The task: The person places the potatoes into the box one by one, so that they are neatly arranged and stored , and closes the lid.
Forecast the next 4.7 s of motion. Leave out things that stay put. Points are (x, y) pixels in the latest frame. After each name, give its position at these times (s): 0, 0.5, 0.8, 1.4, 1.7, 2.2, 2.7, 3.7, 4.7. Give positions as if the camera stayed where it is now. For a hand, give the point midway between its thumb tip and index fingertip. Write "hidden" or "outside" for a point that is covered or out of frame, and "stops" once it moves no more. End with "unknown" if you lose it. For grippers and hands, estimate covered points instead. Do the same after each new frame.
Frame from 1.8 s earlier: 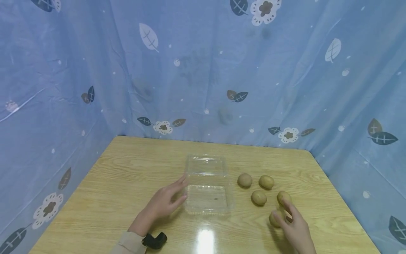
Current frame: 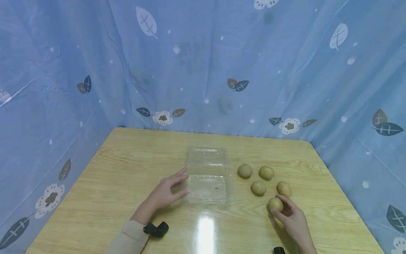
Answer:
small round yellow potato: (275, 205) (270, 199) (263, 193) (238, 176) (225, 169) (205, 166) (198, 167) (196, 174) (195, 181)
right hand: (276, 202) (271, 197) (264, 193) (238, 176) (224, 169) (203, 165) (196, 167) (194, 174) (192, 181)

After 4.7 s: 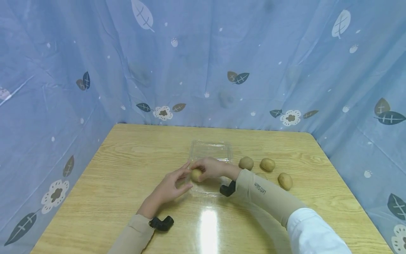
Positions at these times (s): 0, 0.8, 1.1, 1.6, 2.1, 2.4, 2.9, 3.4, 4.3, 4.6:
right hand: (195, 176) (195, 175) (194, 171) (202, 163) (236, 156) (264, 158) (294, 170) (287, 178) (288, 180) (290, 178)

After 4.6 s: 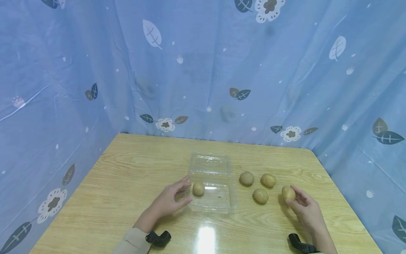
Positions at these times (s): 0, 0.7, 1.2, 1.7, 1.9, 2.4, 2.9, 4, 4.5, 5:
long oval yellow potato: (288, 194) (277, 191) (250, 190) (232, 184) (225, 182) (216, 177) (212, 183) (209, 189) stops
right hand: (292, 193) (281, 191) (255, 191) (234, 185) (227, 182) (217, 177) (212, 182) (209, 189) stops

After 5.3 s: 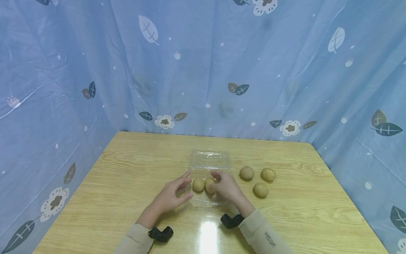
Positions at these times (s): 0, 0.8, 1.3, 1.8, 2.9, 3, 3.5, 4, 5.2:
plump yellow-brown potato: (261, 190) (261, 190) (261, 190) (261, 190) (260, 190) (260, 190) (260, 189) (251, 185) (231, 178)
right hand: (211, 179) (239, 174) (263, 179) (266, 187) (262, 189) (262, 189) (261, 189) (253, 186) (231, 178)

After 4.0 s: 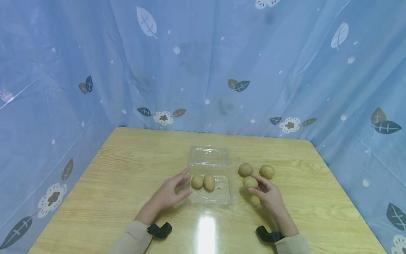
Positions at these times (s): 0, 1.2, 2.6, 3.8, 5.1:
plump yellow-brown potato: (251, 183) (230, 175) (223, 178) stops
right hand: (252, 183) (230, 175) (222, 177) (223, 182) (220, 176)

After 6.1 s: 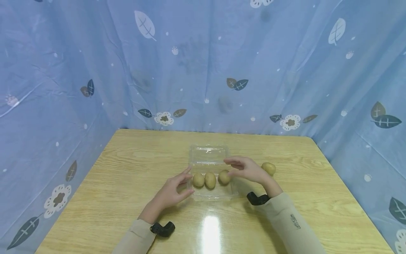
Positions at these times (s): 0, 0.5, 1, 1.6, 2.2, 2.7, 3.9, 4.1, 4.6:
right hand: (228, 167) (244, 163) (260, 164) (270, 164) stops

